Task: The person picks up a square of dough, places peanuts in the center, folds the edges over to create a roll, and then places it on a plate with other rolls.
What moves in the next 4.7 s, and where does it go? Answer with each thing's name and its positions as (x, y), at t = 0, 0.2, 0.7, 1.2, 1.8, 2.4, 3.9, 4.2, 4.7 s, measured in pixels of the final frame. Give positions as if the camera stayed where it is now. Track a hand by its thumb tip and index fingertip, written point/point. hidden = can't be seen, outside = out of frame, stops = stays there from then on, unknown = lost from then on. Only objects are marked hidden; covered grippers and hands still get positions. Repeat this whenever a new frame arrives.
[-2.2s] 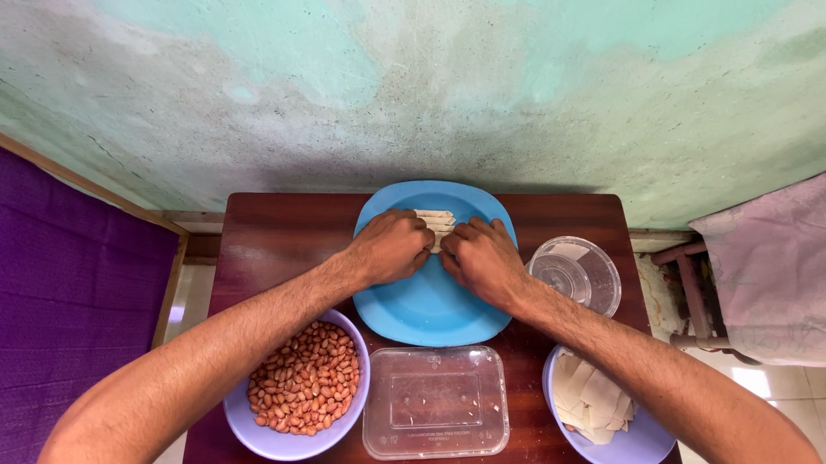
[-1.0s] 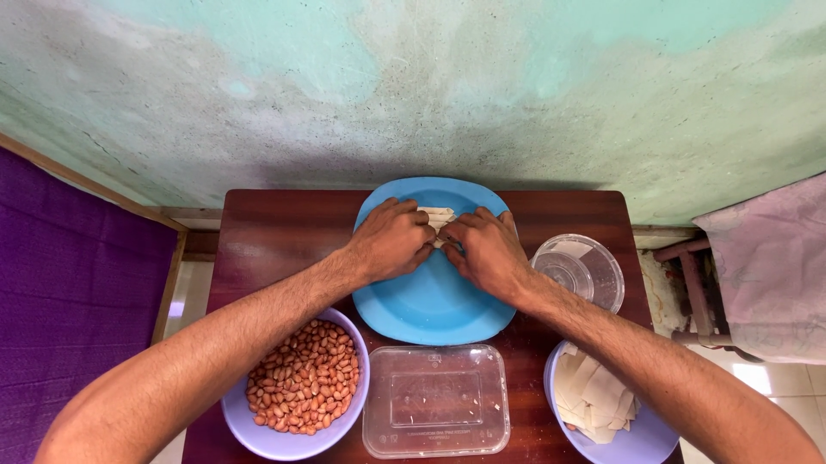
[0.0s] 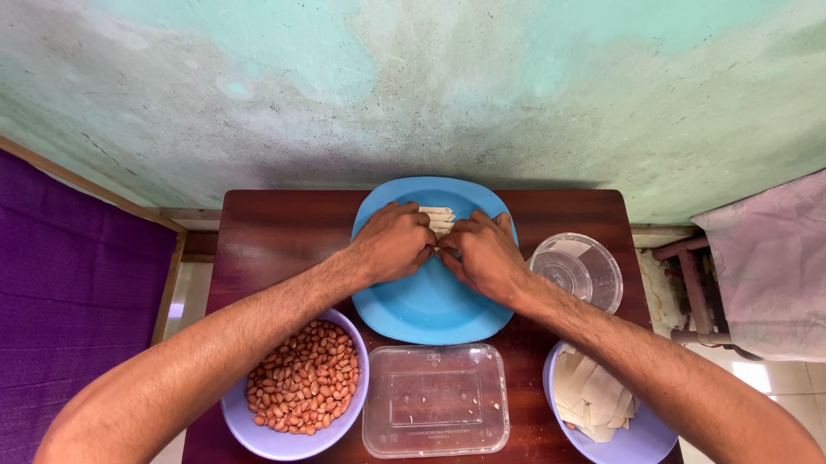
rolled dough wrapper: (436, 245) (436, 245) (436, 242) (436, 241) (437, 240) (437, 239) (434, 258) (442, 314) (457, 370)
left hand: (429, 245)/(424, 248) (429, 246)/(424, 248) (428, 244)/(423, 243) (428, 240)/(422, 240) (432, 235)/(422, 239) (433, 237)/(425, 238) (448, 341)/(447, 325) (449, 374)/(448, 343) (466, 385)/(470, 361)
right hand: (443, 255)/(451, 259) (444, 252)/(453, 260) (447, 247)/(453, 250) (450, 250)/(451, 248) (449, 245)/(451, 240) (448, 248)/(452, 248) (446, 261)/(454, 261) (460, 311)/(470, 320) (474, 381)/(482, 382)

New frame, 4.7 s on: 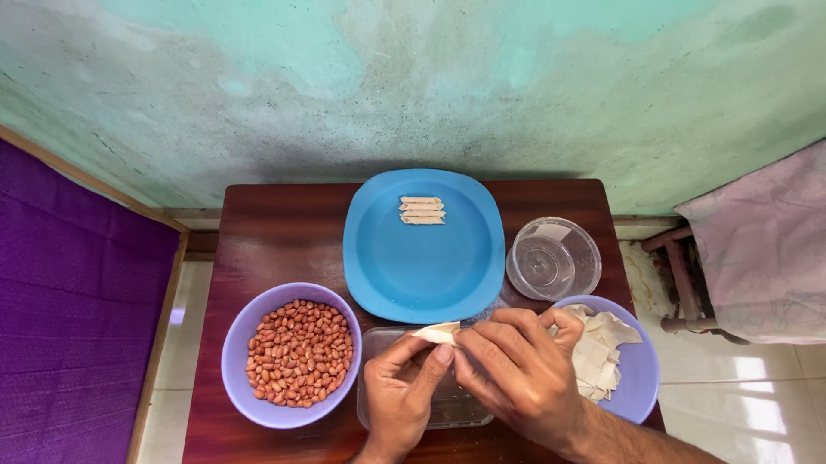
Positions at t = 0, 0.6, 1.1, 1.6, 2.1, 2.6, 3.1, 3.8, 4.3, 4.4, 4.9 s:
rolled dough wrapper: (440, 334) (439, 352) (432, 343) (436, 356) (438, 362) (435, 361) (432, 359) (425, 374) (431, 390) stops
left hand: (450, 349)/(454, 330) (438, 358)/(448, 349) (431, 347)/(446, 344) (438, 363)/(443, 352) (438, 369)/(444, 354) (436, 369)/(442, 358) (437, 370)/(434, 351) (441, 387)/(432, 368) (451, 408)/(440, 382) stops
right hand: (454, 339)/(461, 340) (565, 271)/(566, 283) (554, 283)/(547, 290) (504, 372)/(496, 363) (486, 378)/(468, 368) (476, 365)/(460, 338) (457, 373)/(438, 348) (443, 382)/(440, 365) (446, 390)/(446, 381) (445, 389)/(450, 382) (448, 398)/(448, 389)

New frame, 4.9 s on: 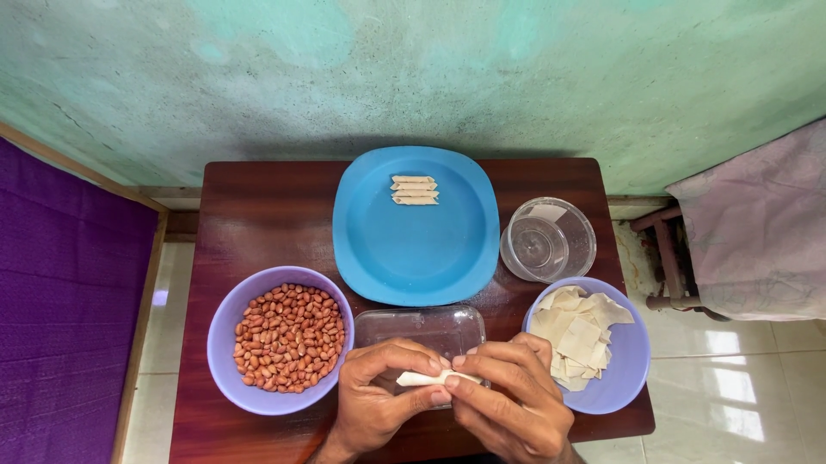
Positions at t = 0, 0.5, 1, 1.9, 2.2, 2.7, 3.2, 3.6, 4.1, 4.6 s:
rolled dough wrapper: (438, 378) (437, 376) (434, 373) (443, 357) (443, 261) (427, 228) (430, 214) (416, 213) stops
left hand: (452, 395)/(438, 372) (448, 393)/(431, 361) (446, 390)/(431, 348) (433, 391)/(422, 357) (392, 288)/(390, 262) (411, 238)/(414, 226) (416, 217)/(422, 206) (414, 220)/(418, 207) (399, 218)/(404, 209) (402, 209)/(406, 206)
right hand: (448, 384)/(448, 376) (452, 385)/(447, 373) (440, 377)/(457, 360) (453, 366)/(457, 351) (458, 263)/(458, 257) (433, 233)/(430, 226) (432, 218)/(425, 210) (436, 222)/(434, 207) (428, 222)/(423, 209) (428, 214)/(422, 208)

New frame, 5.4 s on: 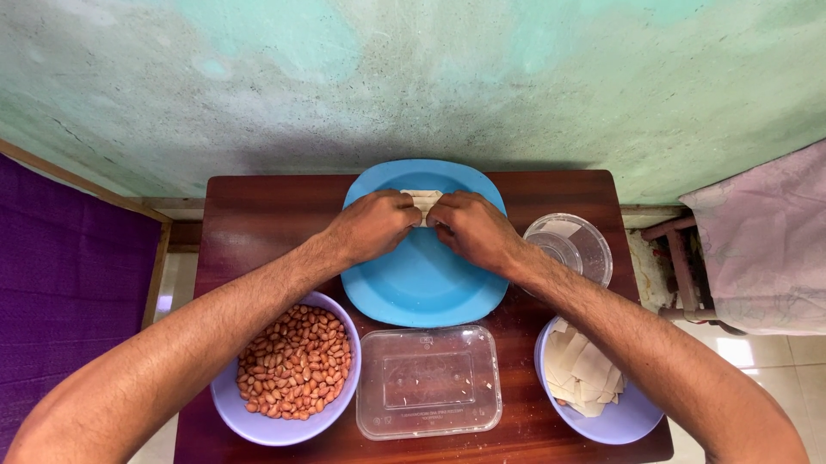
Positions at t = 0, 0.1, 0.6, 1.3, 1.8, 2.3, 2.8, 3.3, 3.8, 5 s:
flat dough square: (592, 367) (592, 367) (592, 367) (592, 367) (592, 367) (592, 367) (592, 367) (592, 367) (592, 362) (612, 375)
left hand: (413, 220)/(414, 224) (413, 220)/(413, 224) (410, 225)/(413, 224) (406, 220)/(409, 219) (413, 216)/(396, 222) (367, 286)/(343, 294) (308, 359)/(300, 358) (328, 379)/(318, 323) (306, 362)/(306, 333) (605, 415)/(598, 381)
right hand: (438, 230)/(437, 227) (438, 229)/(437, 227) (437, 232)/(436, 226) (436, 229)/(442, 227) (447, 220)/(446, 224) (535, 296)/(522, 288) (623, 367)/(609, 342) (579, 399)/(577, 328) (593, 393)/(586, 372) (624, 371)/(621, 358)

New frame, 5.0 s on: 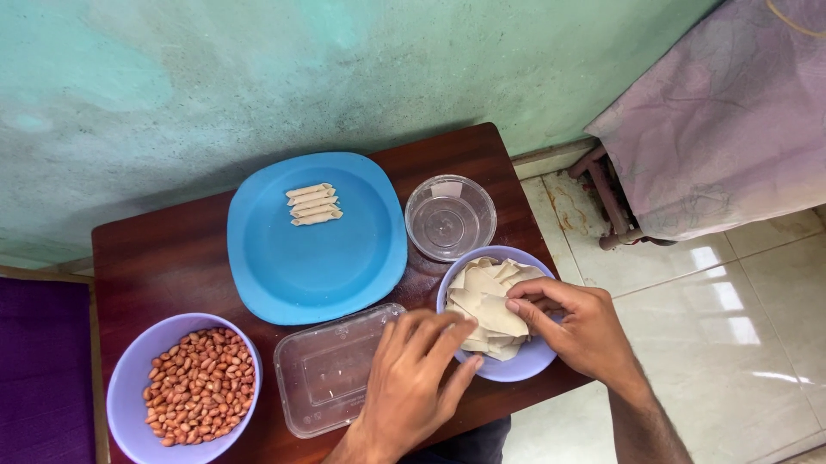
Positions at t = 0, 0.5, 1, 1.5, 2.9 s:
flat dough square: (501, 314) (510, 306) (469, 292) (461, 289) (482, 283)
left hand: (481, 354)/(470, 324) (485, 334)/(488, 283) (456, 295)/(455, 265) (450, 292)/(445, 263) (477, 279)/(477, 261)
right hand: (509, 308)/(508, 297) (531, 303)/(528, 288) (490, 319)/(486, 295) (494, 332)/(468, 298) (495, 331)/(512, 278)

